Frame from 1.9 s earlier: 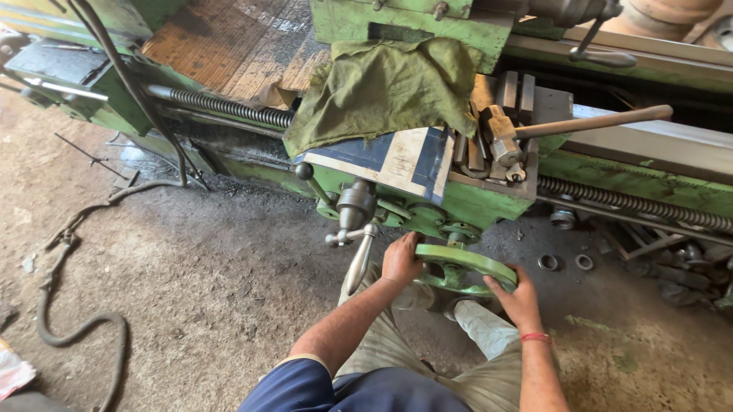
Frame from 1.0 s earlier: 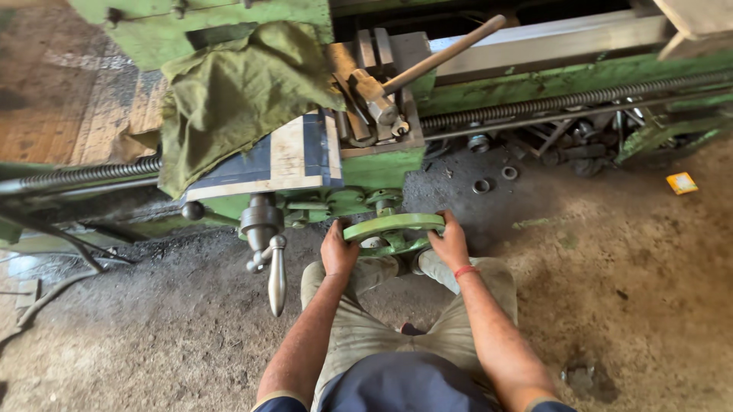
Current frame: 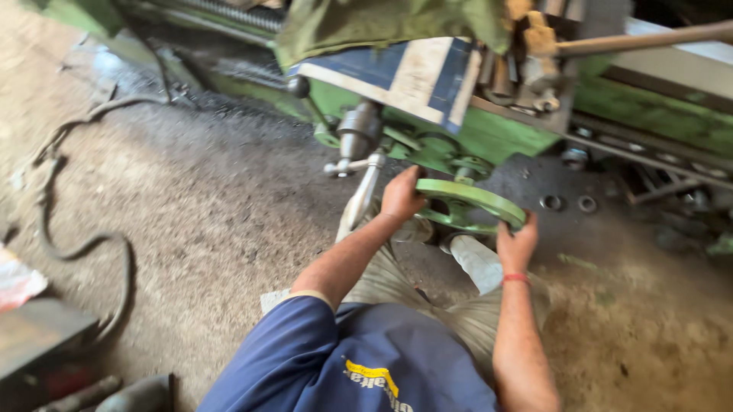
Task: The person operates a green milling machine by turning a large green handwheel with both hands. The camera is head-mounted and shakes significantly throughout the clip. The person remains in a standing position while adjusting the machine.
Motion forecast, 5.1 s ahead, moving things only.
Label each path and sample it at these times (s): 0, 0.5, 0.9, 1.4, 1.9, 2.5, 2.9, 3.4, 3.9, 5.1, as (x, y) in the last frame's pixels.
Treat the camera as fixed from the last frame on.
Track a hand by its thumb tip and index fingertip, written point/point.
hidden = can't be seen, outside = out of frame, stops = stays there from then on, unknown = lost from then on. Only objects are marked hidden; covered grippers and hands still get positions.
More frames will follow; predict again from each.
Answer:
right hand: (502, 220)/(516, 211) (498, 220)/(513, 210) (502, 218)/(516, 213) (503, 222)/(515, 215) (502, 221)/(515, 216) (502, 221)/(515, 214) (502, 222)/(516, 215) (502, 224)/(517, 215) (505, 222)/(514, 205) (464, 200)/(481, 189)

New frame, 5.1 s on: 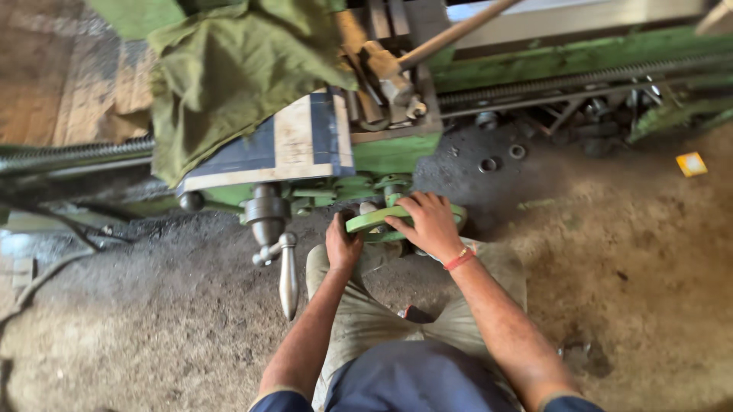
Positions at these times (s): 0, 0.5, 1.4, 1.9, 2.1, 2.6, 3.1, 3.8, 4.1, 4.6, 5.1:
left hand: (363, 226)/(351, 213) (372, 219)/(371, 201) (369, 219)/(367, 208) (366, 218)/(364, 208) (367, 216)/(364, 209) (366, 216)/(362, 208) (360, 228)/(355, 211) stops
right hand: (388, 220)/(398, 203) (397, 227)/(407, 204) (435, 217)/(443, 209) (433, 216)/(442, 208) stops

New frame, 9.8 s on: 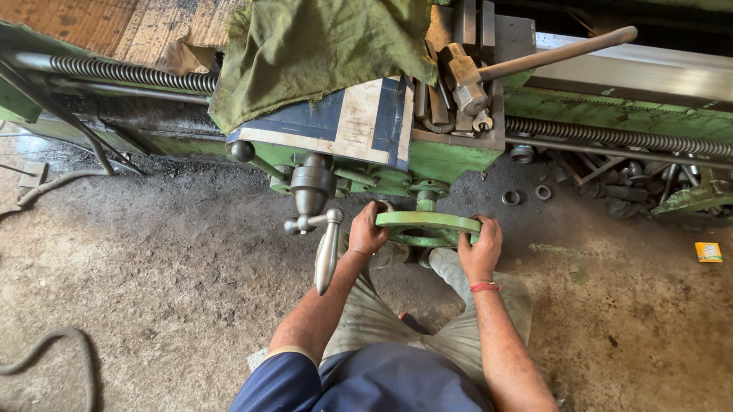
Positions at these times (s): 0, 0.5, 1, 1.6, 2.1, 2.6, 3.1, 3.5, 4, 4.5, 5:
left hand: (385, 222)/(382, 209) (385, 223)/(382, 209) (384, 223)/(381, 211) (383, 224)/(381, 211) (383, 226)/(380, 212) (384, 227)/(381, 212) (385, 227)/(382, 212) (385, 227)/(381, 213) (386, 226)/(380, 214) (384, 224)/(380, 213) (414, 231)/(415, 203)

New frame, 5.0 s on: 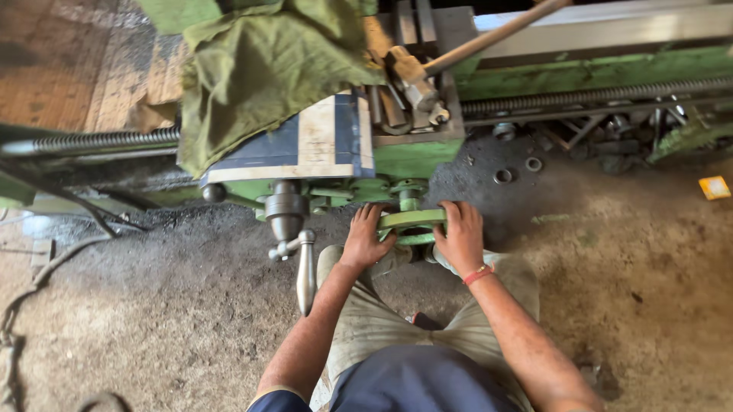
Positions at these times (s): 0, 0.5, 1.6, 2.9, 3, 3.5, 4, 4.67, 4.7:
left hand: (390, 234)/(386, 207) (389, 222)/(393, 203) (386, 222)/(384, 208) (375, 223)/(375, 208) stops
right hand: (437, 227)/(442, 203) (441, 226)/(447, 209) (448, 222)/(457, 220) (440, 223)/(454, 215) (441, 219)/(453, 215) (441, 219)/(453, 213) (426, 222)/(445, 215) (410, 228)/(437, 220) (410, 228)/(437, 221)

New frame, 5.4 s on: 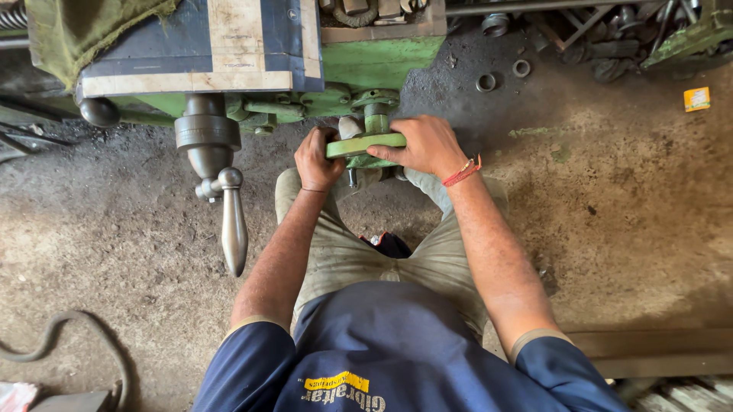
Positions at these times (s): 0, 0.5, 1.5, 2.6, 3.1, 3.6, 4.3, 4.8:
left hand: (334, 145)/(333, 134) (333, 142)/(332, 136) (335, 150)/(330, 138) (337, 150)/(330, 139) (338, 155)/(331, 142) (337, 160)/(331, 147) (340, 164)/(327, 142) (362, 162)/(352, 133)
right hand: (370, 154)/(402, 143) (367, 155)/(398, 142) (362, 158)/(390, 142) (359, 158)/(393, 145) (360, 160)/(390, 145) (354, 164)/(385, 147) stops

